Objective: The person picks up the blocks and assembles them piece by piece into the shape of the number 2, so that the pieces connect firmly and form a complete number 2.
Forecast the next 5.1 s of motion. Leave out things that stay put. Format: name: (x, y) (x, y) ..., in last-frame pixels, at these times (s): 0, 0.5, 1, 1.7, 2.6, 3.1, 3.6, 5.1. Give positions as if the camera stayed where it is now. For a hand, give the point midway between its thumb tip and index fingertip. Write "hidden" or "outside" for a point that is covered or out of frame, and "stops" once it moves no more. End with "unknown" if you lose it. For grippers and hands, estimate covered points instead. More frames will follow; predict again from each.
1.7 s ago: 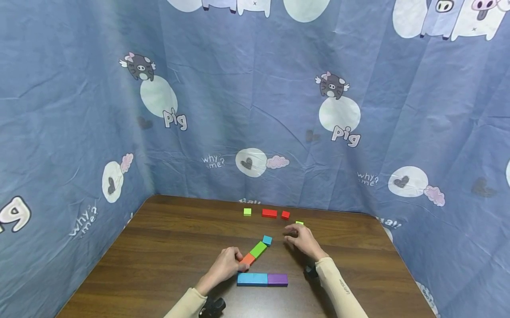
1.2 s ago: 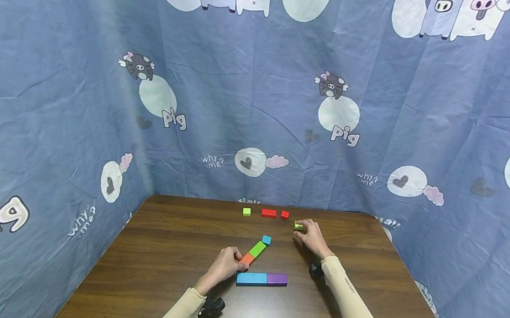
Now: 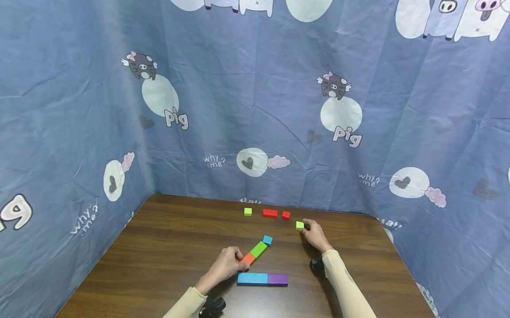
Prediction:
small lime green cube: (300, 225) (300, 226) (299, 227) (298, 228) (294, 229) (289, 230) (284, 230) (273, 231)
right hand: (294, 223) (294, 225) (294, 226) (293, 228) (288, 228) (282, 230) (278, 229) (267, 230)

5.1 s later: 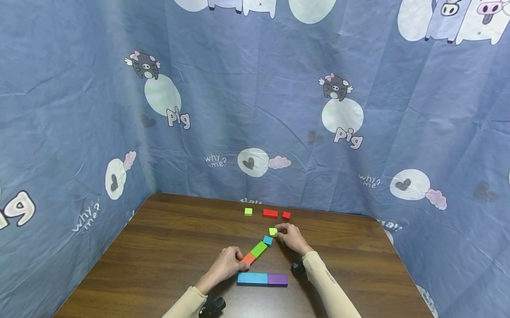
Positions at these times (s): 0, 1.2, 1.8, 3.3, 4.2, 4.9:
right hand: (268, 230) (265, 231) (265, 231) (276, 227) (282, 219) (282, 215)

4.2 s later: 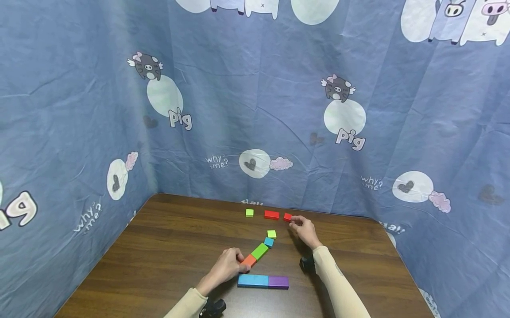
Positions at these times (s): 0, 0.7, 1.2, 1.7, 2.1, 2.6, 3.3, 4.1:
small red cube: (288, 216) (287, 216) (288, 217) (288, 218) (286, 221) (283, 223) (274, 224) (270, 225)
right hand: (283, 221) (283, 216) (283, 216) (283, 218) (281, 220) (278, 221) (270, 222) (266, 223)

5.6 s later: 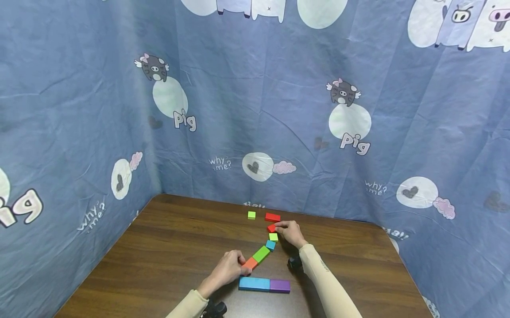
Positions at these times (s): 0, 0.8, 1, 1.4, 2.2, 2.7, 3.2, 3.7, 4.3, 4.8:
left hand: (240, 267) (241, 266) (241, 267) (241, 266) (240, 266) (242, 261) (243, 239) (250, 221) (261, 213) (263, 213)

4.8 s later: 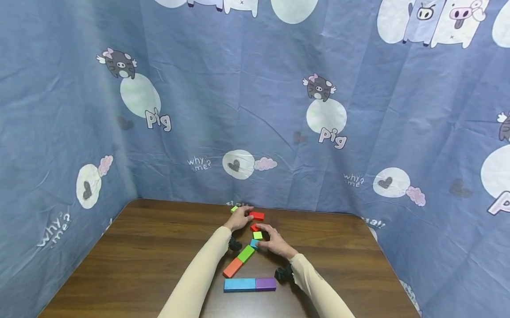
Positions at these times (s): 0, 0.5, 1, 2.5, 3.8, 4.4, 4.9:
red rectangular block: (257, 216) (256, 216) (253, 217) (241, 221) stops
left hand: (246, 212) (245, 214) (242, 215) (230, 218) stops

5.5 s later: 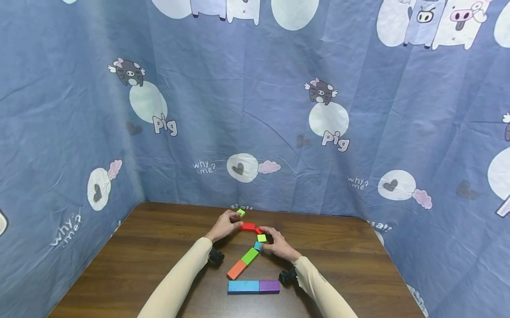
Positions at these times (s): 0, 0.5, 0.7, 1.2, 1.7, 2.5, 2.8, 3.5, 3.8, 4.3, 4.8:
small lime green cube: (241, 213) (241, 213) (241, 213) (240, 213) (241, 212) (241, 213) (236, 214) (231, 219) (231, 221) (234, 224) (235, 224)
left hand: (235, 218) (232, 213) (231, 212) (229, 211) (232, 212) (233, 212) (228, 213) (223, 218) (224, 220) (226, 223) (227, 223)

